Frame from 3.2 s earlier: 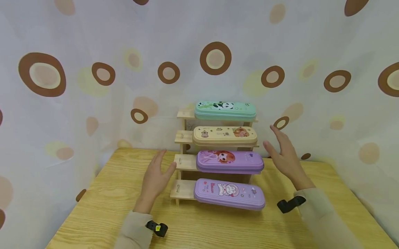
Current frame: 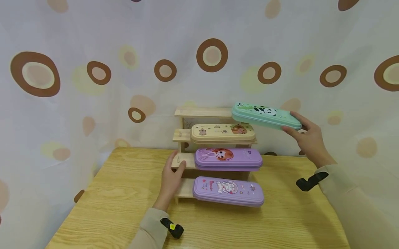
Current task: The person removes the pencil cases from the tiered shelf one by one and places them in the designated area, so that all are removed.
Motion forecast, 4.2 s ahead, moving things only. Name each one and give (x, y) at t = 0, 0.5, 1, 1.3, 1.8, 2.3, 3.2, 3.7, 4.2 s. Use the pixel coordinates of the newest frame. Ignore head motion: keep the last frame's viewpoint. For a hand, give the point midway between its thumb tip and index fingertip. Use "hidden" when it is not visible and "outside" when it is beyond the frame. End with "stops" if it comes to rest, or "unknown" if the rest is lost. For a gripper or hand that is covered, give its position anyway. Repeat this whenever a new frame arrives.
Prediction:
mint green panda pencil case: (266, 116) (288, 124) (298, 137) (297, 145) (292, 157) (290, 164) (289, 168) stops
right hand: (288, 119) (310, 130) (320, 144) (318, 152) (312, 161) (309, 167) (308, 169) (309, 162) (296, 156)

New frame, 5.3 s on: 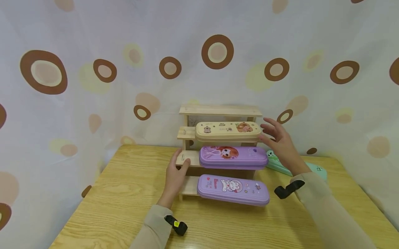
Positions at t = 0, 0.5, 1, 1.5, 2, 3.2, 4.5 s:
cream cartoon pencil case: (228, 131) (228, 131) (228, 131) (228, 131) (236, 131) (248, 131) (289, 144)
right hand: (264, 126) (254, 125) (248, 129) (248, 131) (256, 131) (270, 131) (311, 148)

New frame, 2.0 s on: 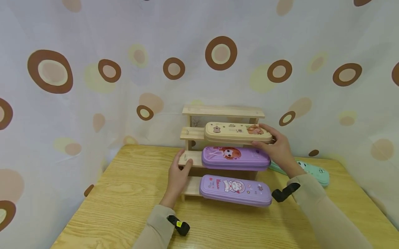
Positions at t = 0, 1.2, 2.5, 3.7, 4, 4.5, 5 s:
cream cartoon pencil case: (238, 132) (250, 131) (292, 145) (309, 176) (305, 182) (303, 185) (306, 186)
right hand: (258, 132) (272, 132) (314, 150) (331, 179) (326, 184) (325, 188) (324, 181)

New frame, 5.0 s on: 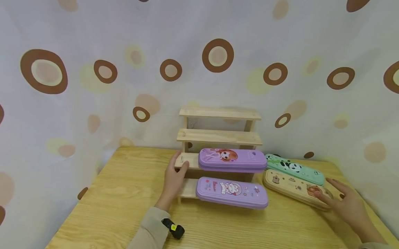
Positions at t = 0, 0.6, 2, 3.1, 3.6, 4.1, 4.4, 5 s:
purple pencil case with girl picture: (233, 160) (233, 160) (233, 159) (241, 161) (251, 163) (266, 167) (275, 171) (295, 180)
right hand: (320, 183) (296, 163) (254, 154) (261, 160) (272, 164) (287, 170) (296, 173) (318, 184)

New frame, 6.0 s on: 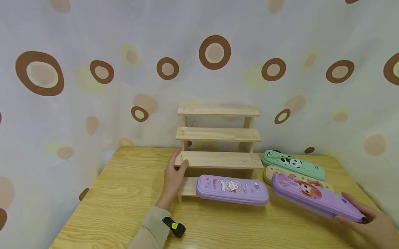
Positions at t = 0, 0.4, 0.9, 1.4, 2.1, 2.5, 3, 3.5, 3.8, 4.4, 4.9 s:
purple pencil case with girl picture: (315, 197) (310, 203) (307, 204) stops
right hand: (339, 198) (335, 203) (326, 205) (326, 202) (302, 193) (282, 189) (259, 186) (243, 186) (240, 186) (238, 189) (238, 189)

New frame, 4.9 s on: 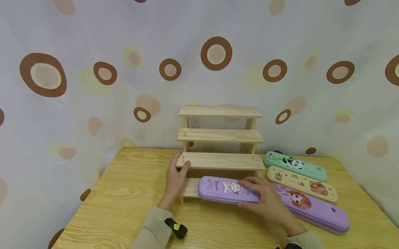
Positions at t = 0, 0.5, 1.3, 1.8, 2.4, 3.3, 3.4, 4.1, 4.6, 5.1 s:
lavender bunny pencil case: (234, 191) (241, 193) (266, 197) (292, 202) (315, 214) (301, 228) stops
right hand: (240, 190) (247, 192) (273, 197) (298, 201) (323, 214) (310, 228) (309, 229) (305, 221) (290, 204) (267, 174)

